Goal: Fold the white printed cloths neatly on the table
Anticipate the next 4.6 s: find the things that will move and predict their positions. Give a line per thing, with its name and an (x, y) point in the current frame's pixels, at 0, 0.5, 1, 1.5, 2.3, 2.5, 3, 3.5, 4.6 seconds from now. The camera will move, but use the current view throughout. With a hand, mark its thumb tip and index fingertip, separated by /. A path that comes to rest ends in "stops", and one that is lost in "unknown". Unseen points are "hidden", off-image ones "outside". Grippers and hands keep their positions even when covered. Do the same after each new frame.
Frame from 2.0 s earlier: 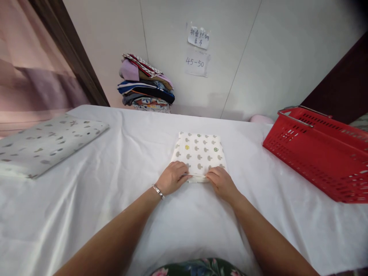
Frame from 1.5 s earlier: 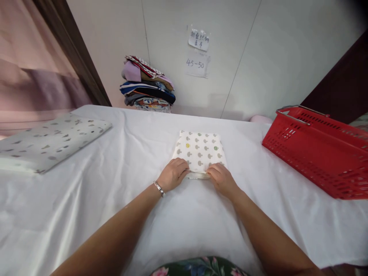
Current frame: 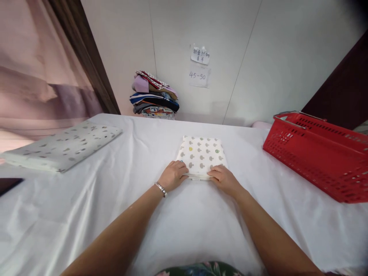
left hand: (187, 175)/(188, 174) (177, 175)/(179, 172) (174, 174)/(178, 173) (173, 175)/(179, 173) (195, 172)/(195, 165) (198, 181)/(199, 166) (199, 191)/(202, 173) (196, 180)/(197, 178) (198, 155)/(195, 148)
right hand: (213, 176)/(209, 178) (216, 178)/(212, 177) (216, 178)/(212, 177) (226, 178)/(224, 177) (226, 182)/(221, 181) (227, 183)/(223, 183) (192, 149)/(193, 142) (193, 162)/(193, 154) (207, 152)/(211, 147)

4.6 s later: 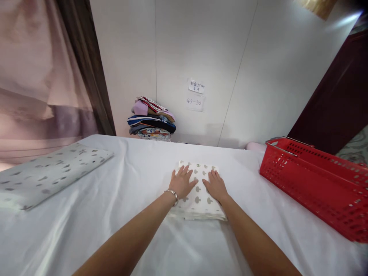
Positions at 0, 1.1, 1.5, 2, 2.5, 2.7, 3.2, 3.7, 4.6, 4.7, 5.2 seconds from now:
folded white mushroom-print cloth: (198, 189) (198, 189) (197, 188) (195, 186) (196, 181) (205, 161) (197, 188) (205, 195) stops
left hand: (194, 184)/(191, 175) (191, 182)/(185, 172) (190, 181)/(186, 172) (205, 212)/(214, 190) (203, 186)/(208, 173) (205, 156)/(205, 148) (179, 182)/(178, 179) (191, 210)/(192, 209) (185, 206)/(181, 202) (185, 207)/(180, 203) (183, 210)/(179, 208)
right hand: (204, 180)/(209, 173) (206, 178)/(211, 170) (217, 192)/(224, 186) (219, 186)/(215, 180) (228, 178)/(221, 175) (226, 184)/(221, 182) (230, 184)/(217, 184) (223, 183)/(226, 177) (191, 186)/(188, 174) (188, 181)/(187, 171) (186, 181)/(188, 172)

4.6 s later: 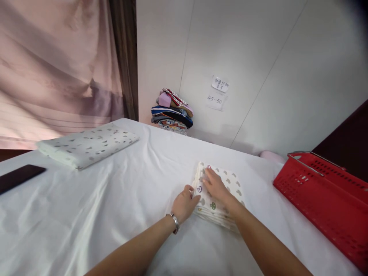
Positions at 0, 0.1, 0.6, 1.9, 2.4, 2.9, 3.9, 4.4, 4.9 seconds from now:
folded white mushroom-print cloth: (219, 193) (219, 194) (217, 193) (211, 189) (211, 189) (213, 190) (217, 195) stops
left hand: (198, 196)/(194, 192) (198, 197)/(194, 192) (195, 199)/(192, 197) (205, 193)/(205, 181) (205, 192)/(205, 180) (205, 193)/(206, 182) (199, 190)/(198, 179) (202, 186)/(192, 179) (200, 184)/(194, 172)
right hand: (205, 180)/(203, 169) (202, 175)/(202, 166) (200, 174)/(202, 167) (226, 200)/(228, 189) (236, 193)/(237, 183) (235, 178)/(234, 174) (243, 211)/(242, 206) (240, 200)/(245, 195) (238, 194)/(245, 184)

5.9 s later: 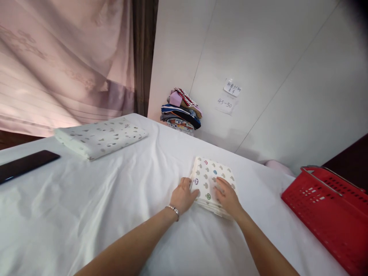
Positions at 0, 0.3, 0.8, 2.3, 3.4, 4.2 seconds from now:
left hand: (195, 190)/(192, 184) (194, 192)/(191, 191) (194, 192)/(192, 194) (198, 192)/(201, 190) (203, 194)/(202, 197) (204, 199)/(207, 195)
right hand: (217, 188)/(215, 179) (201, 167)/(203, 159) (196, 166)/(198, 161) (217, 212)/(215, 198) (222, 206)/(217, 204) (221, 208)/(216, 208)

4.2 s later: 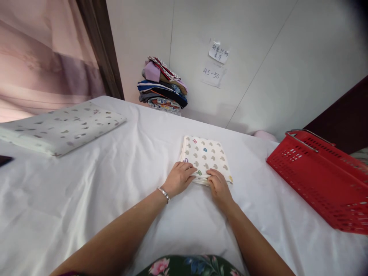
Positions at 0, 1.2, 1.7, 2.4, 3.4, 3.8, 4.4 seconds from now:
left hand: (194, 176)/(197, 172) (194, 176)/(198, 179) stops
right hand: (211, 181)/(207, 181) (209, 183)/(205, 180) (210, 183)/(204, 180) (224, 183)/(219, 177) (226, 185)/(221, 182) (226, 182)/(222, 180) (228, 186)/(223, 185)

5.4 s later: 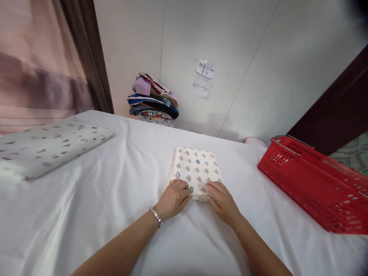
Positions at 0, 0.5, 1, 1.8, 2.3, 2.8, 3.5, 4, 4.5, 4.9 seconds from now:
folded white mushroom-print cloth: (196, 172) (198, 175) (196, 173) (195, 174) (195, 174) (195, 174) (197, 175) (199, 176) (208, 180) (204, 180)
left hand: (190, 195)/(191, 197) (181, 185)/(177, 192) (174, 183)/(172, 183) (176, 190)/(186, 182) (175, 188)/(185, 181) (174, 188)/(184, 182) (180, 168)/(173, 165) (184, 169)/(178, 173) (199, 174)/(190, 169) (185, 181)/(181, 179)
right hand: (209, 198)/(204, 188) (201, 211)/(198, 193) (201, 198)/(202, 182) (176, 158)/(178, 150) (195, 156)/(198, 150) (207, 165)/(211, 158) (216, 174)/(219, 171) unknown

